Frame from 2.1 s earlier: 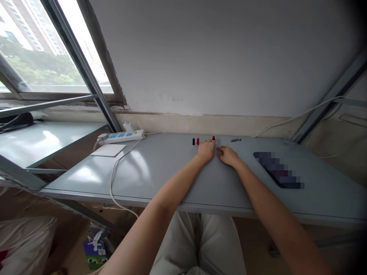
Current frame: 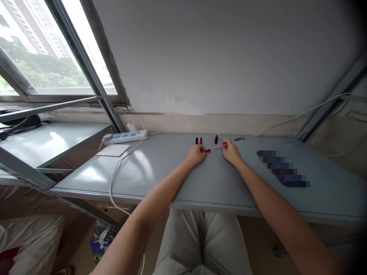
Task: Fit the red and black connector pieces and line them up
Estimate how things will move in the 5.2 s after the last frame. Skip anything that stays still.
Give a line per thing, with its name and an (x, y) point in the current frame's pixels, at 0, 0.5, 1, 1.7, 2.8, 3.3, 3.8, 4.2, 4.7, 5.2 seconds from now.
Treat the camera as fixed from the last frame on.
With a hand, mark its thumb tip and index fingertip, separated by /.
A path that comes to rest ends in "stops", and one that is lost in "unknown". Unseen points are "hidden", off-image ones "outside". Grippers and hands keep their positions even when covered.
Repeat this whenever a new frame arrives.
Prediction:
red connector piece: (208, 151) (207, 150) (210, 148) (208, 148) (204, 141) stops
black connector piece: (216, 141) (216, 141) (216, 141) (216, 141) (216, 141) (216, 141) (215, 143) (213, 145) (212, 148) (211, 145)
left hand: (203, 153)/(205, 152) (203, 152)/(205, 151) (205, 149)/(206, 148) (205, 147)/(205, 145) (198, 144)/(199, 144) (215, 156)/(217, 147) (218, 148)/(217, 137) (215, 145)/(218, 145) (210, 151)/(209, 149) (208, 147)/(207, 146)
right hand: (222, 145)/(221, 145) (220, 144)/(220, 145) (216, 145)/(216, 146) (211, 152)/(211, 150) (203, 144)/(205, 144) (223, 145)/(222, 145) (221, 149)/(220, 145) (220, 149)/(218, 145) (218, 149)/(217, 146) (222, 140)/(221, 141)

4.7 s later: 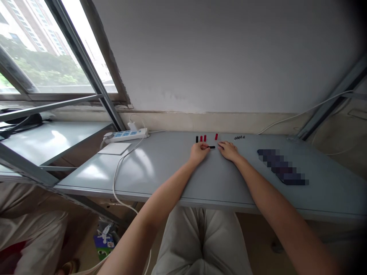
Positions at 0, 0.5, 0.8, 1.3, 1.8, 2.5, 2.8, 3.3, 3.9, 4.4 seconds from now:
black connector piece: (212, 147) (211, 144) (210, 144) (212, 144) (212, 145) (212, 144) (214, 141) (209, 138) stops
left hand: (210, 150)/(209, 148) (208, 146)/(207, 145) (208, 145)/(207, 144) (209, 146)/(209, 145) (210, 147)/(209, 147) (209, 145)/(208, 143) (200, 141)/(201, 143) (200, 143)/(200, 144) (210, 152)/(212, 154) (209, 151)/(211, 152)
right hand: (219, 148)/(217, 145) (223, 139)/(222, 140) (222, 139)/(222, 141) (220, 139)/(221, 142) (215, 143)/(217, 144) (215, 147)/(214, 146) (213, 146)/(214, 145) (209, 144)/(210, 143) (220, 143)/(219, 144) (214, 141)/(220, 139)

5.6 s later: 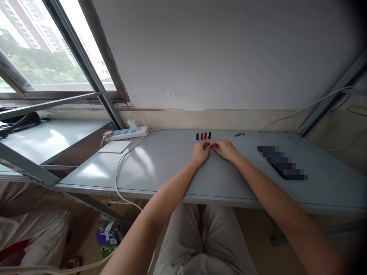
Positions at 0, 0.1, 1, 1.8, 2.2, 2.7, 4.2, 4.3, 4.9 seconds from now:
red connector piece: (212, 146) (212, 146) (212, 142) (218, 138) stops
right hand: (213, 147)/(213, 148) (212, 147)/(213, 147) (219, 144)/(218, 142) (218, 143)/(218, 142) (215, 142)/(216, 141) (219, 145)/(219, 141) (219, 146)/(220, 142) (218, 145)/(221, 142) (214, 141)/(217, 141)

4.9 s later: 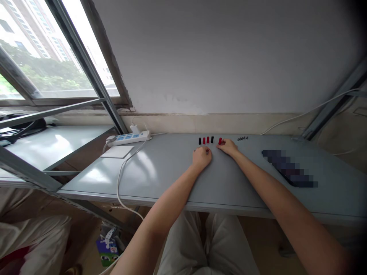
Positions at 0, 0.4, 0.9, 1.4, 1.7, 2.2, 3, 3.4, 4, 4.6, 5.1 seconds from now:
red connector piece: (220, 141) (216, 145) (213, 146) (213, 147) (209, 145) (207, 146) (218, 148) (222, 138) (219, 138) stops
left hand: (209, 151)/(210, 153) (213, 150)/(212, 145) (207, 146)/(210, 144) (207, 146)/(209, 144) (204, 145)/(206, 144) (202, 146)/(205, 144) (212, 149)/(212, 145) (211, 152)/(214, 152) (212, 153)/(215, 153) (212, 153)/(215, 153) (210, 153)/(211, 154)
right hand: (216, 146)/(219, 145) (215, 149)/(216, 149) (217, 149)/(216, 149) (217, 144)/(215, 149) (217, 144)/(215, 145) (218, 153)/(217, 152) (216, 151)/(216, 151) (220, 140)/(222, 140) (218, 140)/(219, 139) (221, 142)/(221, 141) (225, 146)/(226, 146)

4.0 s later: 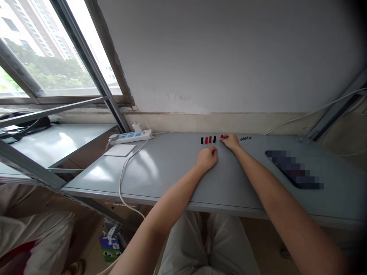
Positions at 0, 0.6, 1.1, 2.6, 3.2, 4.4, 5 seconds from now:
black connector piece: (214, 139) (214, 139) (214, 139) (215, 148) (216, 146) (211, 146) (215, 148)
left hand: (215, 153)/(218, 152) (215, 153)/(217, 152) (212, 153)/(214, 154) (213, 148)/(213, 148) (213, 144)/(213, 146) (208, 144)/(208, 143) (213, 151)/(217, 146)
right hand: (221, 140)/(222, 139) (224, 142)/(223, 141) (228, 146)/(228, 145) (217, 150)/(216, 150) (219, 148)/(220, 148) (219, 148)/(219, 147) (216, 151)/(214, 150)

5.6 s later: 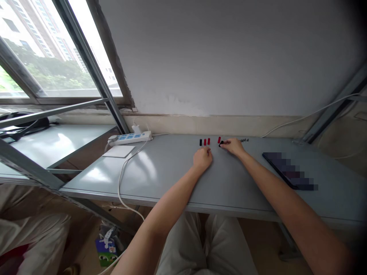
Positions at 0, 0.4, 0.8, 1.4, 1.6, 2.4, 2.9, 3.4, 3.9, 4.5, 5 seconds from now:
red connector piece: (209, 141) (209, 141) (209, 141) (209, 141) (209, 141) (209, 141) (211, 144) (212, 151) (212, 150) (214, 152) (218, 150)
left hand: (210, 153)/(213, 151) (210, 153)/(212, 154) (210, 154)/(212, 155) (211, 154)/(212, 156) (210, 154)/(212, 156) (206, 154)/(207, 156) (209, 149)/(204, 142) (208, 148)/(210, 148) (207, 148)/(210, 148) (212, 152)/(214, 151) (214, 152)/(214, 150)
right hand: (221, 146)/(223, 145) (219, 144)/(222, 145) (219, 144)/(222, 145) (223, 146)/(224, 146) (222, 146)/(224, 146) (208, 147)/(210, 147) (210, 148)/(211, 148) (217, 154)/(217, 153) (215, 153)/(215, 152) (215, 153)/(214, 153) (218, 153)/(218, 152)

